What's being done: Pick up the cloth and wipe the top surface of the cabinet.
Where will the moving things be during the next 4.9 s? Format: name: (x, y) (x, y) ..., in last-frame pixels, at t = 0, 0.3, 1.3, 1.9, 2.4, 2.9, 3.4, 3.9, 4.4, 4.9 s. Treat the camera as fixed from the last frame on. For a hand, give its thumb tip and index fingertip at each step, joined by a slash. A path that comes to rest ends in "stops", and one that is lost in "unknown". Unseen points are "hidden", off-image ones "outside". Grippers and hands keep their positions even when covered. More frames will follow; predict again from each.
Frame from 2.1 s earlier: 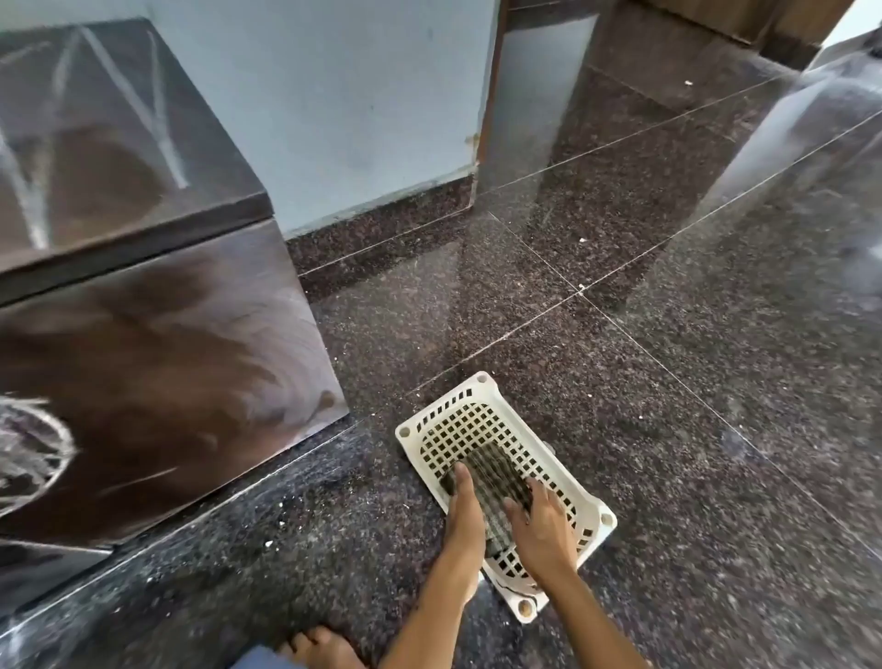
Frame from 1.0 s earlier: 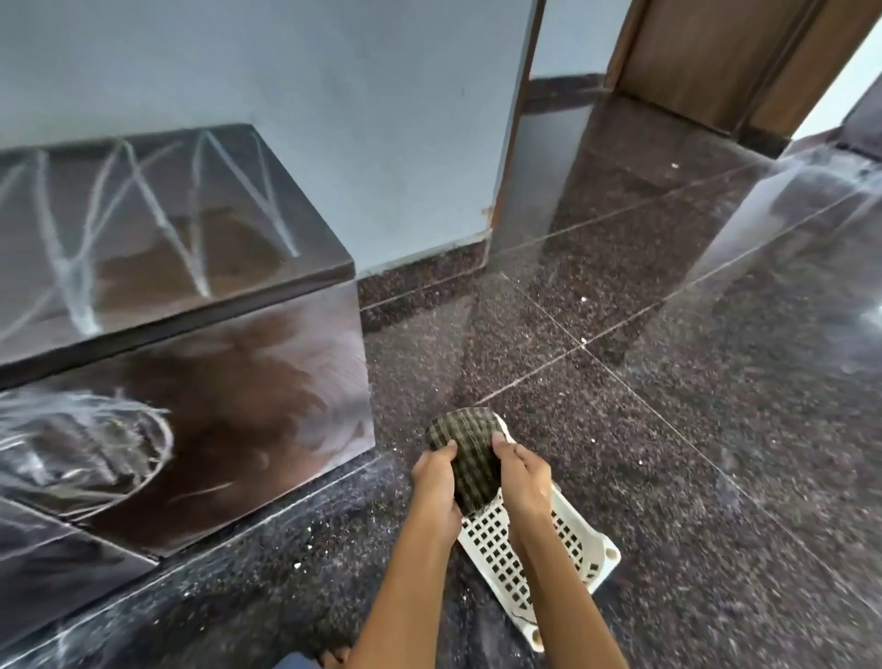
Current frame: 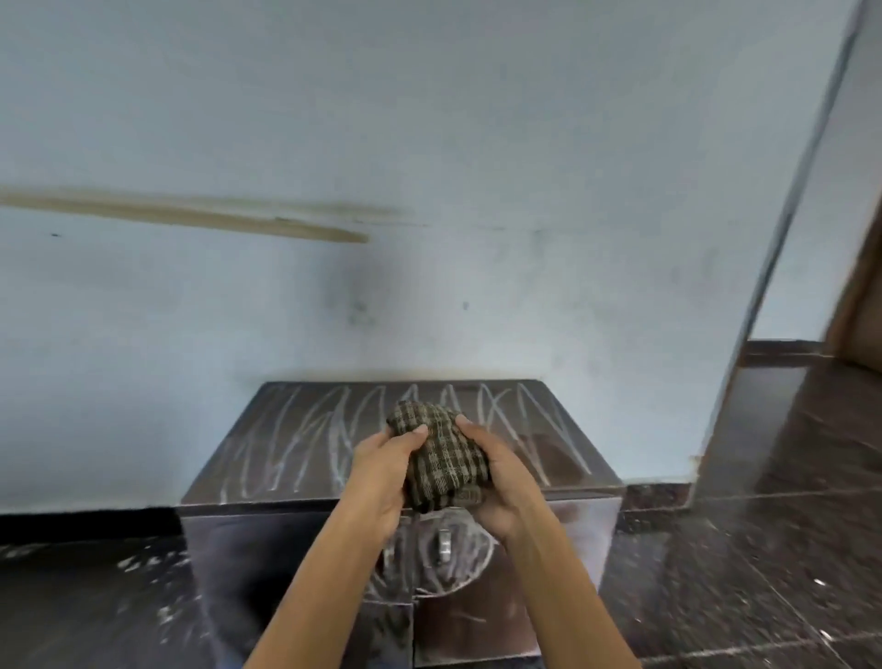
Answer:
dark green checked cloth: (438, 457) (349, 464) (223, 454) (239, 467) (230, 474) (218, 478) (219, 476) (227, 467) (238, 462) (241, 463)
left hand: (430, 429)/(431, 427) (332, 438)/(331, 441) (148, 446)/(178, 470) (168, 423)/(193, 458) (166, 428)/(201, 471) (158, 424)/(191, 462) (163, 420)/(200, 461) (168, 417)/(201, 460) (180, 421)/(196, 456) (200, 466)/(214, 481)
right hand: (450, 424)/(435, 435) (357, 427)/(337, 437) (176, 475)/(206, 464) (187, 564)/(210, 498) (176, 559)/(196, 506) (163, 570)/(189, 506) (167, 570)/(184, 522) (189, 495)/(201, 450) (198, 498)/(216, 448) (219, 488)/(218, 449)

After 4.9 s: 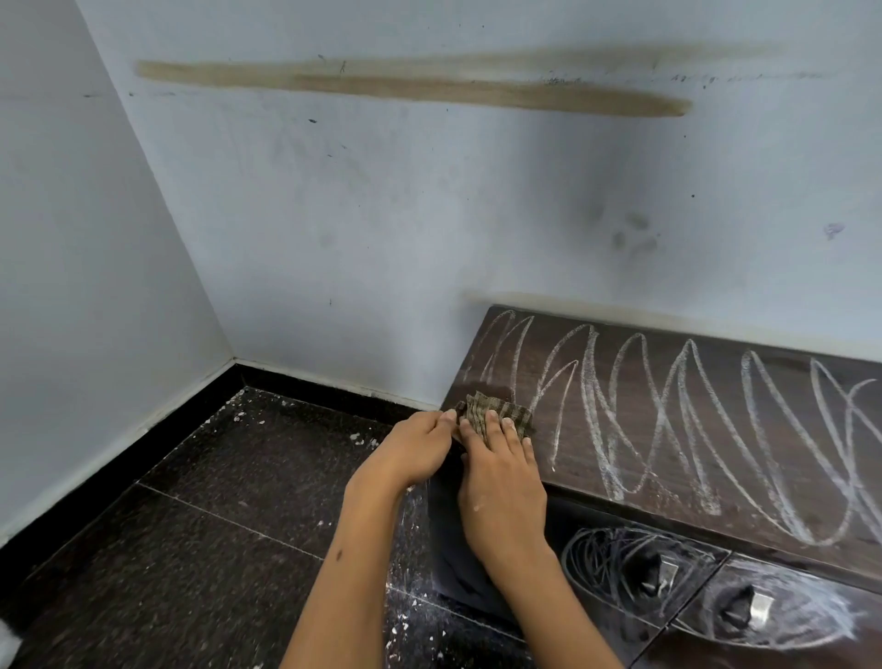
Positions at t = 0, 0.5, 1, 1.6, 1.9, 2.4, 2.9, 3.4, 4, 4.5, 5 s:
dark green checked cloth: (495, 419) (496, 426) (494, 418) (492, 394) (500, 415) (508, 408) (514, 409) (506, 417) (497, 406) (483, 394) (489, 372)
left hand: (450, 409)/(458, 424) (457, 403)/(459, 423) (458, 404)/(457, 423) (468, 389)/(467, 405) (476, 386)/(470, 401) (477, 411)/(468, 400) (478, 422)/(461, 404) (470, 403)/(466, 398) (455, 386)/(452, 433) (449, 366)/(450, 370) (464, 363)/(468, 359)
right hand: (472, 443)/(469, 394) (464, 450)/(467, 395) (451, 452)/(468, 392) (461, 415)/(472, 373) (457, 445)/(477, 389) (478, 432)/(488, 388) (490, 430)/(494, 390) (473, 440)/(478, 394) (455, 434)/(466, 384) (437, 414)/(456, 372) (457, 382)/(468, 353)

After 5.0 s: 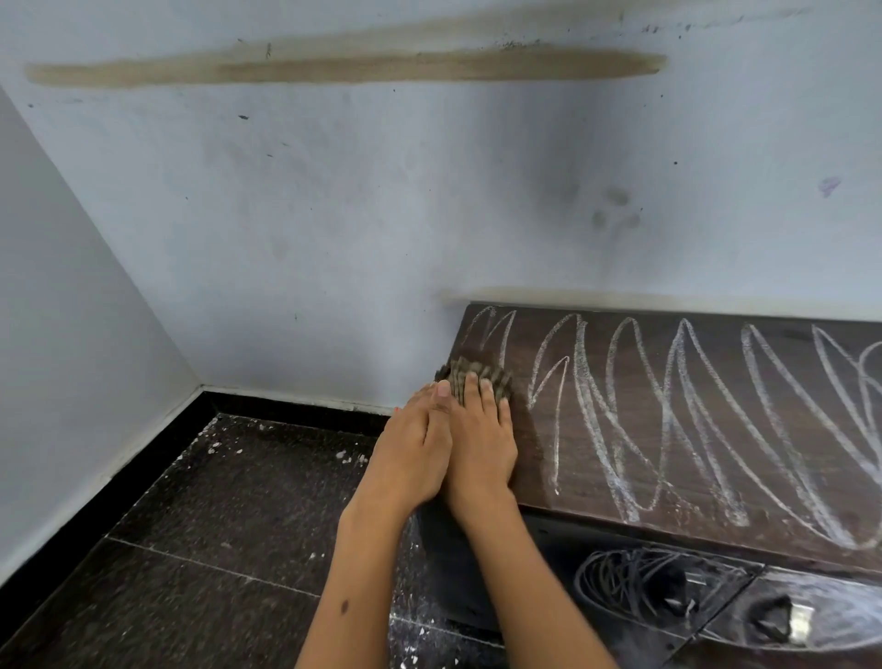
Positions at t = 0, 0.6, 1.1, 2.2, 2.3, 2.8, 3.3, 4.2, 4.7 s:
dark green checked cloth: (473, 383) (498, 389) (499, 375) (495, 350) (493, 343) (493, 336) (481, 307) (503, 298) (536, 299)
left hand: (443, 382)/(448, 373) (460, 404)/(457, 392) (471, 401)/(466, 386) (475, 434)/(460, 378) (478, 429)/(461, 379) (481, 421)/(461, 376) (481, 415)/(463, 374) (485, 402)/(469, 364) (486, 392)/(468, 358)
right hand: (439, 400)/(448, 364) (472, 406)/(477, 370) (475, 392)/(476, 361) (473, 369)/(472, 335) (472, 361)/(473, 327) (475, 353)/(470, 322) (470, 327)/(466, 299) (477, 321)/(485, 292) (517, 320)/(517, 294)

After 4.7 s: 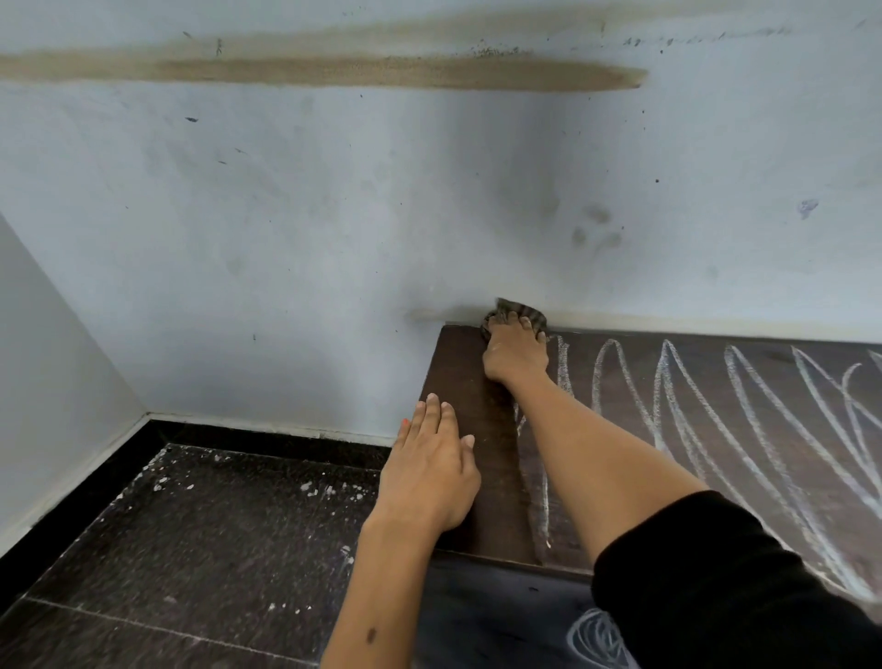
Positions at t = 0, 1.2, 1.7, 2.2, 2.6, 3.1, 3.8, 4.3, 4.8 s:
dark green checked cloth: (515, 320) (504, 403) (517, 456) (541, 466) (566, 481) (564, 478) (559, 450) (572, 458) (577, 453)
left hand: (466, 427)/(445, 387) (462, 448)/(444, 404) (462, 451)/(442, 409) (470, 441)/(449, 401) (482, 432)/(458, 394) (481, 434)/(459, 396) (482, 432)/(460, 395) (501, 436)/(473, 399) (501, 436)/(474, 399)
right hand: (496, 342)/(495, 314) (476, 433)/(476, 386) (500, 484)/(492, 428) (522, 498)/(512, 432) (542, 524)/(534, 445) (544, 526)/(530, 454) (540, 484)/(528, 419) (560, 489)/(540, 428) (563, 483)/(545, 423)

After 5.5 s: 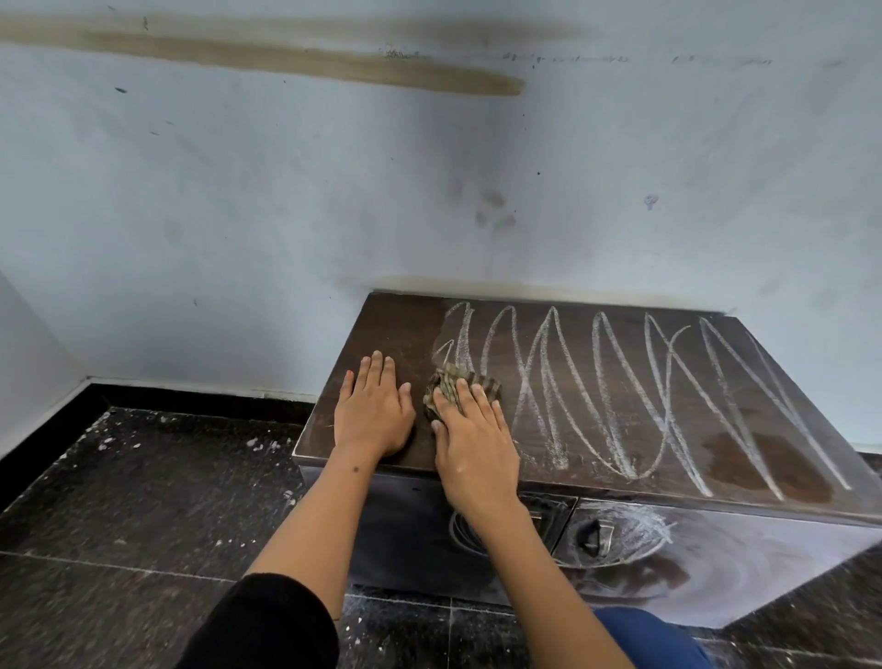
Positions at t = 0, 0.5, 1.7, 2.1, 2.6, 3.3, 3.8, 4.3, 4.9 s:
dark green checked cloth: (460, 393) (461, 394) (462, 404) (461, 391) (467, 397) (470, 372) (479, 381) (469, 380) (460, 352)
right hand: (440, 414)/(439, 380) (447, 409)/(441, 376) (445, 439)/(434, 407) (442, 425)/(434, 392) (445, 428)/(435, 409) (455, 387)/(449, 356) (462, 395)/(457, 360) (454, 394)/(448, 358) (443, 371)/(442, 336)

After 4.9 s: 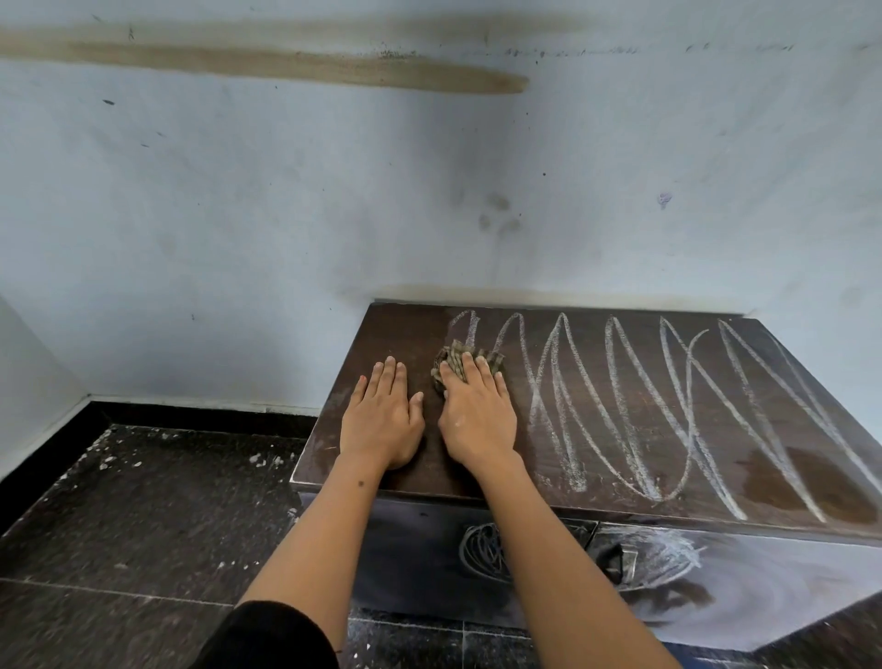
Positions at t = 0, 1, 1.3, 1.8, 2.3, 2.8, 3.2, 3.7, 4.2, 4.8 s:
dark green checked cloth: (467, 364) (460, 358) (462, 354) (468, 315) (430, 309) (416, 302) (407, 310) (362, 340) (328, 426) (443, 434)
left hand: (416, 388)/(398, 356) (415, 389)/(398, 355) (416, 388)/(399, 354) (417, 386)/(400, 353) (416, 386)/(399, 352) (418, 390)/(399, 353) (414, 390)/(397, 354) (340, 359)/(342, 344) (288, 380)/(288, 374) (418, 407)/(389, 384)
right hand: (449, 386)/(447, 348) (440, 376)/(442, 341) (443, 373)/(444, 337) (454, 331)/(452, 303) (422, 325)/(415, 302) (404, 319)/(399, 294) (403, 324)/(390, 305) (354, 364)/(338, 341) (307, 471)/(283, 445) (420, 486)/(410, 418)

